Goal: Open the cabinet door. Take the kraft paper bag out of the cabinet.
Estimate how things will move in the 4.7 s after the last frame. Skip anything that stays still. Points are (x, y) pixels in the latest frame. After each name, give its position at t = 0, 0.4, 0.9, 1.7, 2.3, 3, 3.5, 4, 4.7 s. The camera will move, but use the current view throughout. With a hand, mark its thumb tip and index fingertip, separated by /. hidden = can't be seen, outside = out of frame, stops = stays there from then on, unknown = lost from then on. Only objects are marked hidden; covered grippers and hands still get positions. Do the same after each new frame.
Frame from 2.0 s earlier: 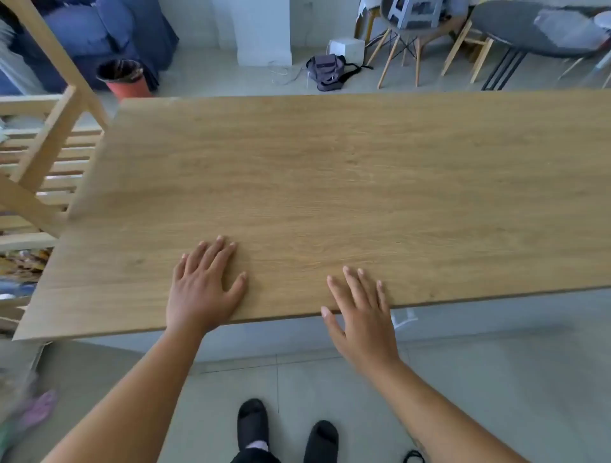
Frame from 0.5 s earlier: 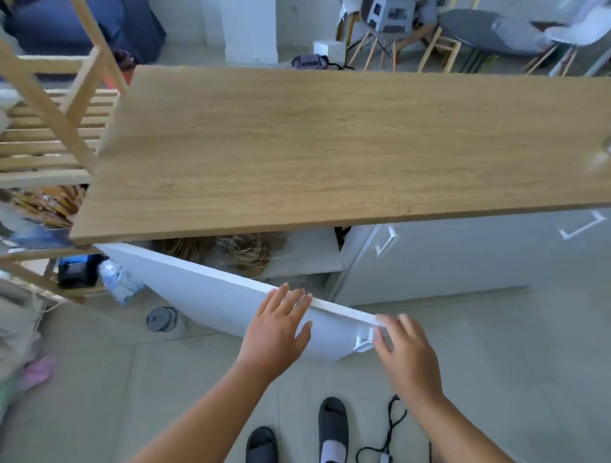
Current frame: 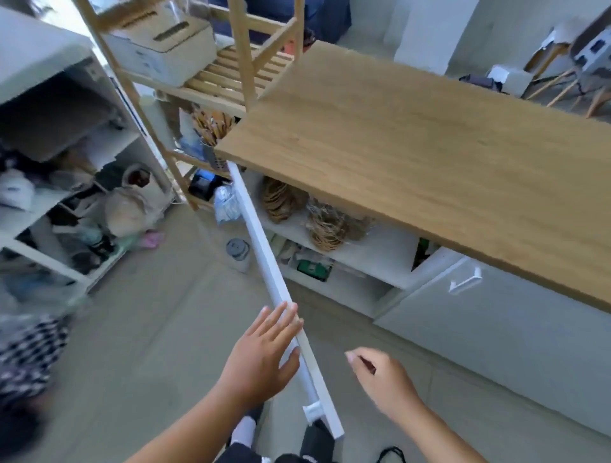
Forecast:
white cabinet door: (279, 301) (224, 282) (159, 308) (169, 267) (187, 260) (220, 222) stops
left hand: (297, 349)/(301, 326) (207, 384)/(214, 349) (112, 342)/(86, 308) (148, 274)/(126, 240) (185, 254)/(145, 221) (254, 237)/(261, 208) (277, 243)/(282, 220) (310, 219)/(310, 202) (326, 222)/(313, 229)
right hand: (350, 355)/(354, 372) (238, 298)/(207, 279) (146, 300)/(125, 262) (207, 260)/(212, 231) (273, 244)/(280, 225) (309, 253)/(325, 238) (327, 257)/(338, 243) (351, 239)/(369, 234) (341, 231)/(344, 248)

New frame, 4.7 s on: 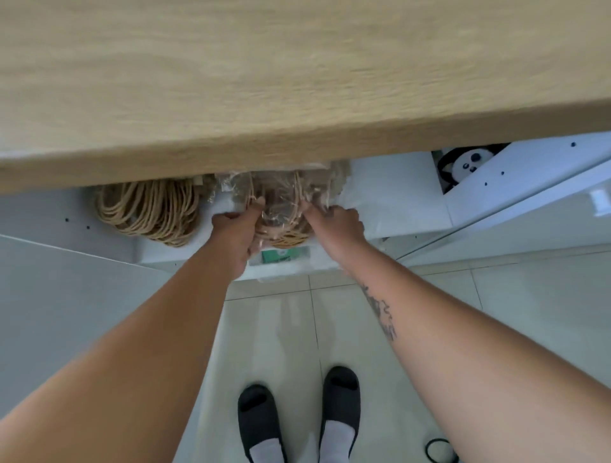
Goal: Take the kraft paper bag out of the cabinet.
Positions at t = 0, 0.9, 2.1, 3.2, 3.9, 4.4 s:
wide plastic-wrapped pack of kraft bags: (284, 202) (275, 262) (316, 413) hidden hidden outside
left hand: (265, 195)/(250, 214) (269, 313)/(238, 286) (269, 372)/(239, 362) unknown
right hand: (304, 198)/(319, 219) (315, 228)/(339, 249) (354, 374)/(373, 356) unknown

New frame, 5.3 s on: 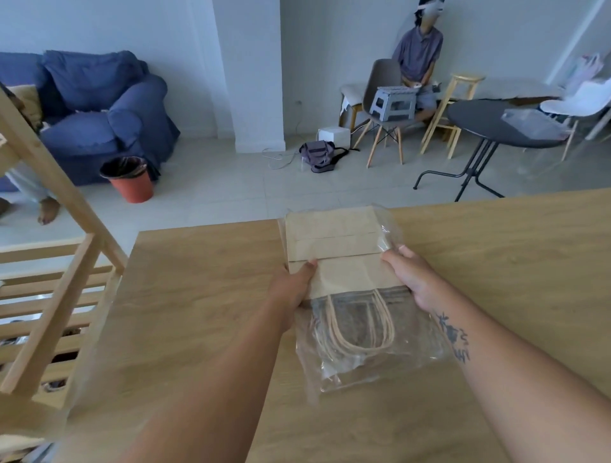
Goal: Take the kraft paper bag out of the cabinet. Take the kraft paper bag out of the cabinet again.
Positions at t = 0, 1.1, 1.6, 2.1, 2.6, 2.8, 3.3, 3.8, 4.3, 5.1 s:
wide plastic-wrapped pack of kraft bags: (346, 275) (333, 288) (339, 279) (344, 272) stops
left hand: (316, 255)/(303, 265) (345, 353)/(297, 304) (295, 410)/(265, 350) outside outside outside outside outside outside outside
right hand: (382, 256)/(379, 244) (364, 370)/(352, 310) (347, 386)/(350, 337) outside/(314, 451) outside/(314, 457) outside outside outside (209, 462)/(206, 462) outside

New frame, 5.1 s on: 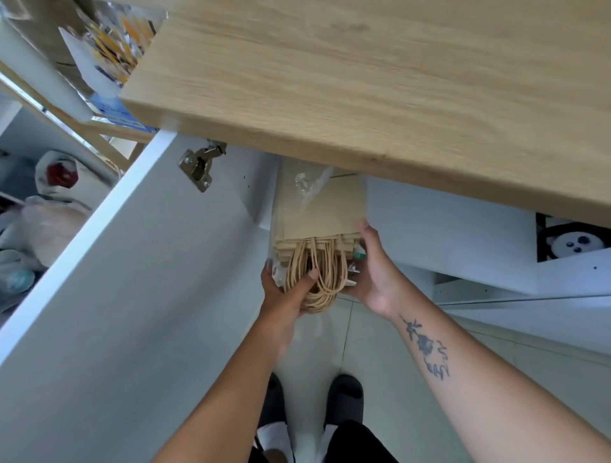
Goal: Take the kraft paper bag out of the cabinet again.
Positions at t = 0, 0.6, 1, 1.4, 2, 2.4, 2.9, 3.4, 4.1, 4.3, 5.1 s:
narrow plastic-wrapped pack of kraft bags: (318, 229) (314, 232) (313, 333) outside hidden outside outside outside outside stops
left hand: (324, 272)/(275, 253) (299, 225)/(284, 223) (290, 341)/(267, 327) outside/(141, 416) unknown
right hand: (350, 220)/(331, 236) (333, 237)/(339, 238) (339, 349)/(354, 344) outside unknown

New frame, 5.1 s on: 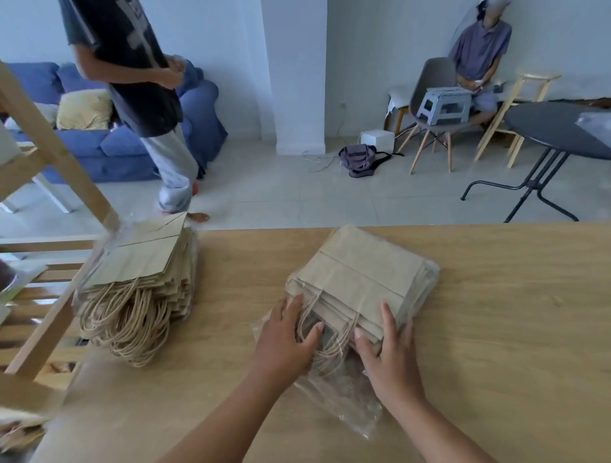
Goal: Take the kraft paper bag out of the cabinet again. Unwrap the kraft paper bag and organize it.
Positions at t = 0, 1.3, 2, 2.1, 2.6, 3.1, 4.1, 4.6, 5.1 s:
wide plastic-wrapped pack of kraft bags: (355, 298) (365, 286) stops
unwrapped bunch of kraft bags: hidden hidden hidden hidden hidden (91, 266) (196, 394) (228, 396) (141, 422)
left hand: (321, 322)/(301, 289) (133, 298)/(130, 276) (105, 388)/(116, 361) (110, 393)/(123, 369) (112, 390)/(121, 362) (88, 373)/(91, 344) (195, 397)/(197, 350) (216, 421)/(208, 385) outside/(126, 412)
right hand: (355, 329)/(381, 296) (198, 311)/(206, 285) (121, 352)/(134, 319) (121, 353)/(139, 323) (109, 350)/(123, 328) (104, 300)/(109, 288) (153, 340)/(171, 335) (156, 362)/(203, 286) outside/(168, 405)

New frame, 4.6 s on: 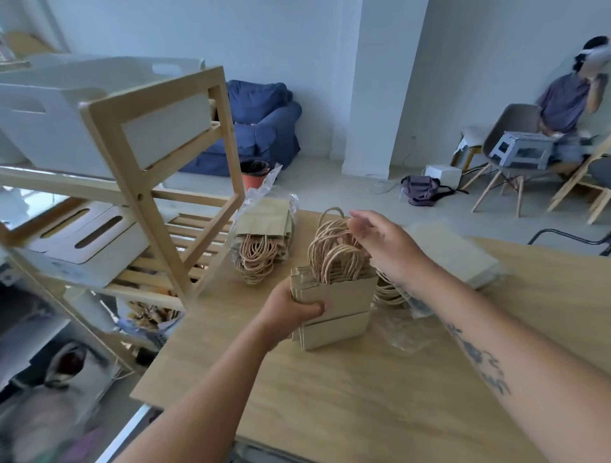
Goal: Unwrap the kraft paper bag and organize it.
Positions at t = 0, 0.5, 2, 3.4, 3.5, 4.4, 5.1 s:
unwrapped bunch of kraft bags: (332, 298) (273, 301) (271, 378) (280, 380) (285, 382) (280, 378) (279, 378)
left hand: (324, 310)/(318, 289) (263, 326)/(259, 296) (281, 369)/(285, 329) (246, 352)/(226, 317) (250, 358)/(229, 321) (245, 339)/(228, 310) (278, 335)/(245, 337)
right hand: (348, 218)/(346, 209) (274, 323)/(292, 294) (324, 376)/(339, 341) (313, 397)/(331, 359) (313, 396)/(331, 359) (316, 389)/(336, 352) (287, 374)/(315, 344)

